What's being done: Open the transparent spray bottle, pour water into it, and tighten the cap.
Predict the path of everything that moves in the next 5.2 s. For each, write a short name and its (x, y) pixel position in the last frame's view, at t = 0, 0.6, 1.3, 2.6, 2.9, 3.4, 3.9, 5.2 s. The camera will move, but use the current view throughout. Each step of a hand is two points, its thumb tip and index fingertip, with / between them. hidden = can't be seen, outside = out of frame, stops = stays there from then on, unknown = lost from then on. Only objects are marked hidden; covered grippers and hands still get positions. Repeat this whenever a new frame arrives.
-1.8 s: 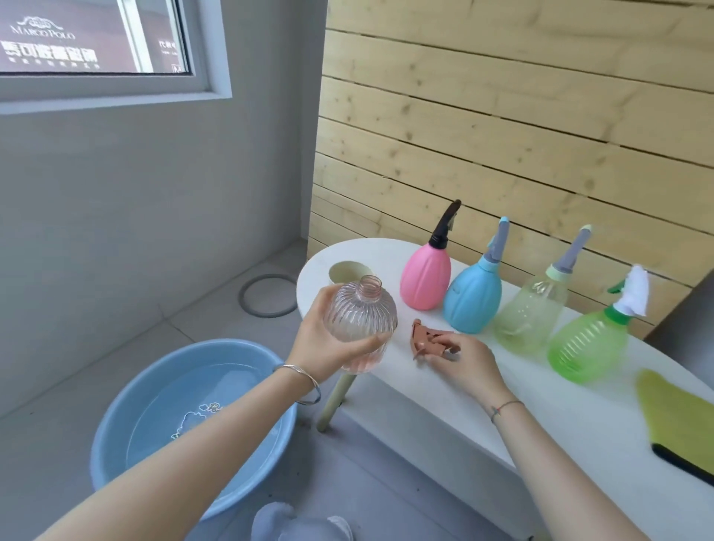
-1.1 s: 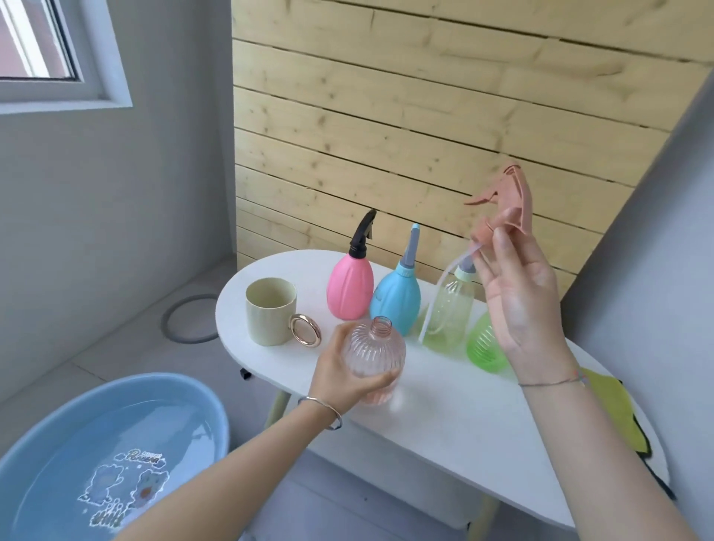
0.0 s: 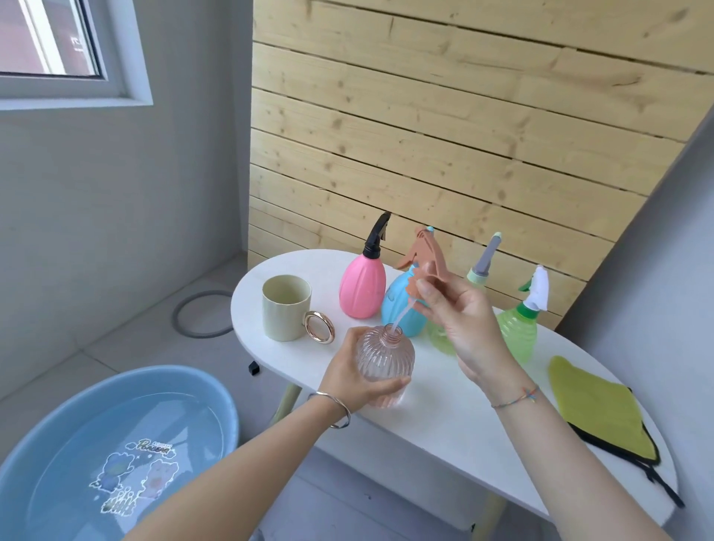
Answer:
transparent ribbed bottle: (385, 364) (385, 364) (383, 363) (383, 365) (385, 364) (382, 367) (388, 368) (324, 219)
salmon spray head with tube: (425, 261) (396, 304) (403, 308) (403, 310) (402, 309) (403, 310) (408, 312) (353, 154)
left hand: (407, 381)/(377, 335) (408, 382)/(376, 336) (410, 383)/(375, 336) (409, 384)/(375, 337) (408, 385)/(375, 336) (382, 377)/(374, 342) (397, 384)/(378, 340) (281, 169)/(312, 203)
right hand: (420, 283)/(417, 271) (390, 329)/(386, 319) (375, 329)/(392, 324) (378, 331)/(390, 322) (383, 338)/(383, 323) (383, 341)/(380, 323) (389, 340)/(388, 322) (329, 180)/(334, 171)

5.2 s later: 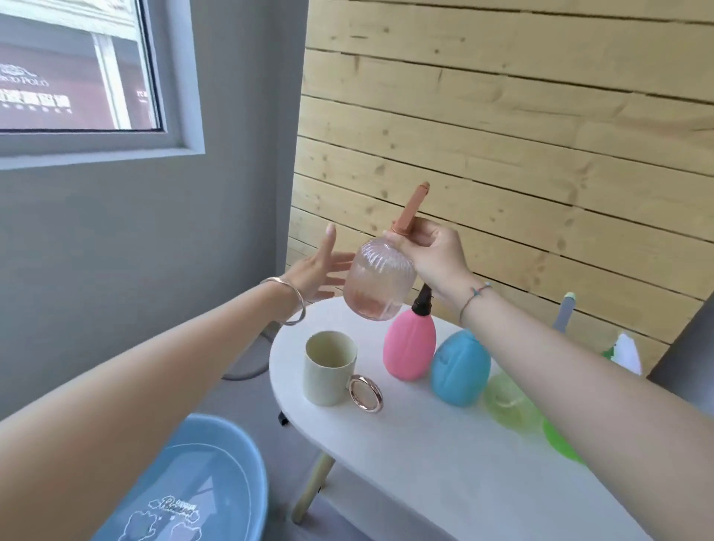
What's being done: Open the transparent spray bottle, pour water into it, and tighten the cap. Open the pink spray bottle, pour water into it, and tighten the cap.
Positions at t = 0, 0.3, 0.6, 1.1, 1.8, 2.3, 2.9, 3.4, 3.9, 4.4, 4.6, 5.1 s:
transparent ribbed bottle: (379, 279) (353, 303) (353, 318) (358, 321) stops
salmon spray head with tube: (411, 210) (372, 247) (368, 268) (371, 272) stops
pink plastic bottle: (409, 345) (409, 345) (409, 345) (409, 345) (406, 343) (427, 329) (512, 372) (523, 355) (513, 361) (488, 360) (480, 366) (441, 404)
black spray head with tube: (423, 300) (423, 300) (423, 300) (423, 300) (427, 289) (481, 264) (571, 263) (598, 253) (570, 254) (530, 256) (519, 264) (620, 200)
left hand: (334, 224)/(362, 256) (328, 261)/(344, 282) (330, 273)/(346, 294) (337, 277)/(348, 298) (380, 311)/(375, 299) (440, 359)/(408, 292) (531, 383)/(509, 352) (533, 337)/(492, 321) (545, 352)/(497, 316) (518, 353)/(481, 319) (514, 366)/(485, 330) (474, 400)/(453, 369)
right hand: (383, 235)/(390, 227) (352, 267)/(356, 258) (351, 285)/(355, 276) (357, 290)/(360, 279) (408, 306)/(419, 301) (445, 278)/(457, 275) (560, 280)/(522, 280) (578, 273)/(555, 264) (553, 270)/(538, 265) (528, 277)/(511, 272) (517, 282)/(508, 281) (606, 223)/(602, 217)

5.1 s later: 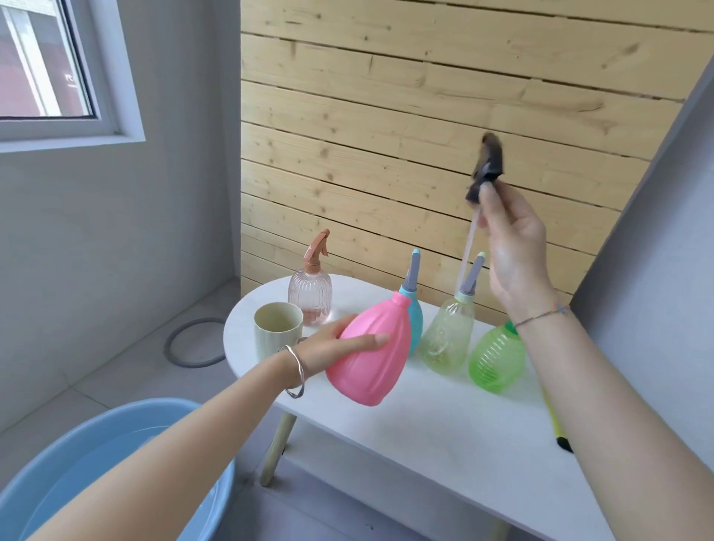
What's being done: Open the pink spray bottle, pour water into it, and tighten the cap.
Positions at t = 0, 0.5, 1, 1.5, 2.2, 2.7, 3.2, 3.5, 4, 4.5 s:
pink plastic bottle: (370, 350) (310, 362) (290, 370) (168, 398) (36, 508) (56, 524) (57, 526) (61, 523) (83, 523) (91, 520)
black spray head with tube: (486, 166) (374, 373) (371, 381) (367, 379) hidden hidden hidden hidden hidden hidden
cream mug with gold ring handle: (278, 329) (278, 329) (278, 329) (264, 337) (104, 437) (135, 476) (134, 483) (125, 472) (94, 457) (94, 459)
left hand: (389, 339)/(382, 322) (320, 353)/(323, 330) (301, 370)/(299, 333) (174, 391)/(173, 368) (45, 491)/(31, 483) (67, 513)/(46, 504) (70, 517)/(46, 500) (73, 516)/(48, 498) (99, 523)/(70, 498) (100, 525)/(79, 498)
right hand: (481, 186)/(480, 182) (377, 393)/(380, 381) (365, 362)/(367, 362) (309, 337)/(300, 352) (134, 406)/(147, 419) (157, 459)/(178, 460) (156, 473)/(178, 473) (167, 441)/(184, 449) (148, 422)/(172, 433) (137, 431)/(170, 432)

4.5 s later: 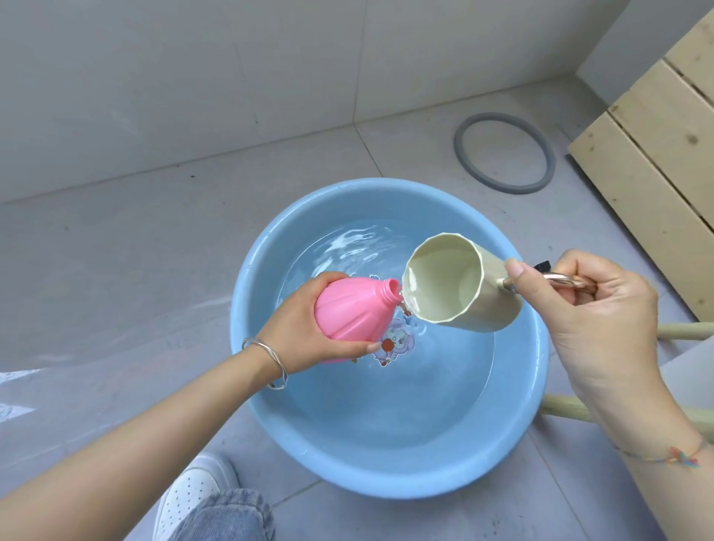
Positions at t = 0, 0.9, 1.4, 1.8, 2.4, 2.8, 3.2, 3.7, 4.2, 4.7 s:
pink plastic bottle: (355, 312) (356, 321) (355, 326) (357, 328) (360, 328) (358, 327) (339, 314) (338, 315) (339, 316) (345, 324)
cream mug with gold ring handle: (461, 283) (467, 271) (468, 264) (463, 258) (442, 250) (438, 253) (442, 314) (434, 324) (430, 306) (426, 283)
left hand: (379, 350)/(355, 281) (381, 355)/(356, 289) (380, 356)/(356, 293) (383, 359)/(361, 295) (384, 358)/(363, 295) (383, 354)/(362, 295) (368, 336)/(343, 284) (366, 336)/(343, 284) (365, 341)/(343, 285) (369, 353)/(347, 291)
right hand: (506, 263)/(559, 308) (512, 263)/(566, 306) (500, 259)/(556, 304) (490, 258)/(538, 303) (461, 266)/(509, 313) (470, 264)/(516, 313) (452, 300)/(490, 321) (436, 318)/(470, 332) (489, 285)/(525, 319) (508, 258)/(541, 309)

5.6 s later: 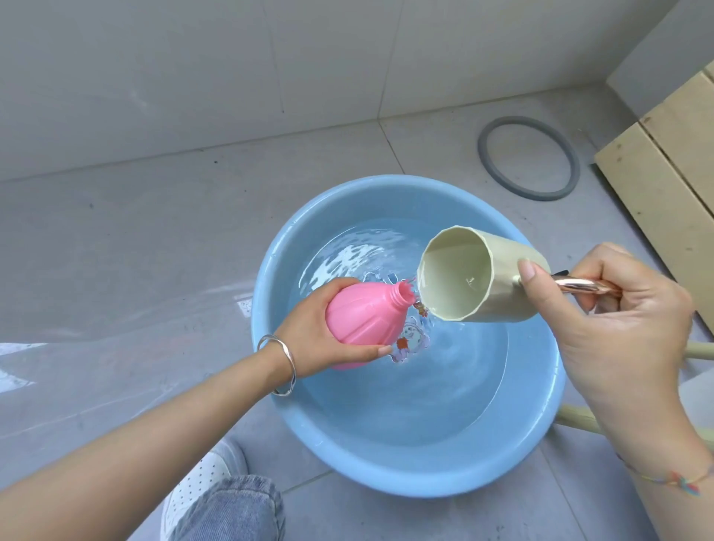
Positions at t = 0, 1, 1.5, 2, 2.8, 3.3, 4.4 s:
cream mug with gold ring handle: (481, 276) (485, 267) (478, 261) (460, 259) (469, 320) (462, 333) (470, 284)
right hand: (526, 266)/(574, 312) (508, 264)/(556, 314) (486, 259)/(531, 306) (462, 273)/(505, 322) (481, 306)/(515, 332) (464, 321)/(498, 342) (538, 262)/(567, 313)

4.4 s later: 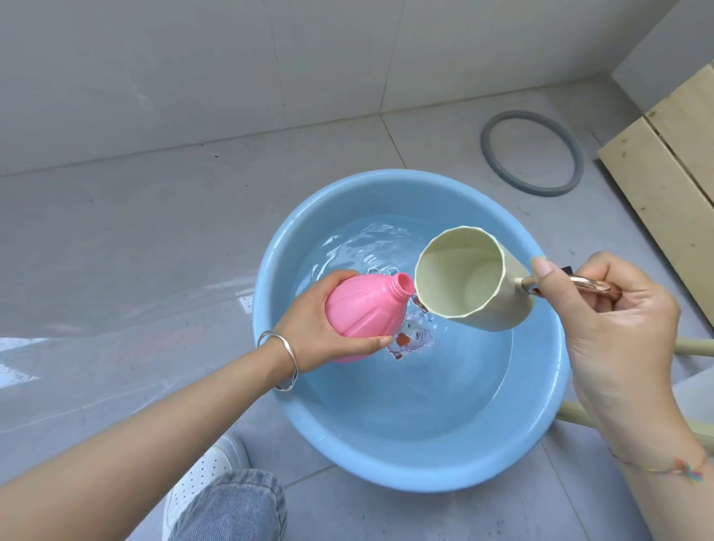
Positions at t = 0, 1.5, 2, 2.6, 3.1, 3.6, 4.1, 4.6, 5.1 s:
cream mug with gold ring handle: (473, 279) (492, 259) (485, 255) (477, 250) (480, 253) (467, 319) (455, 332) (477, 290) (472, 273)
right hand: (543, 257)/(572, 308) (525, 251)/(576, 300) unknown

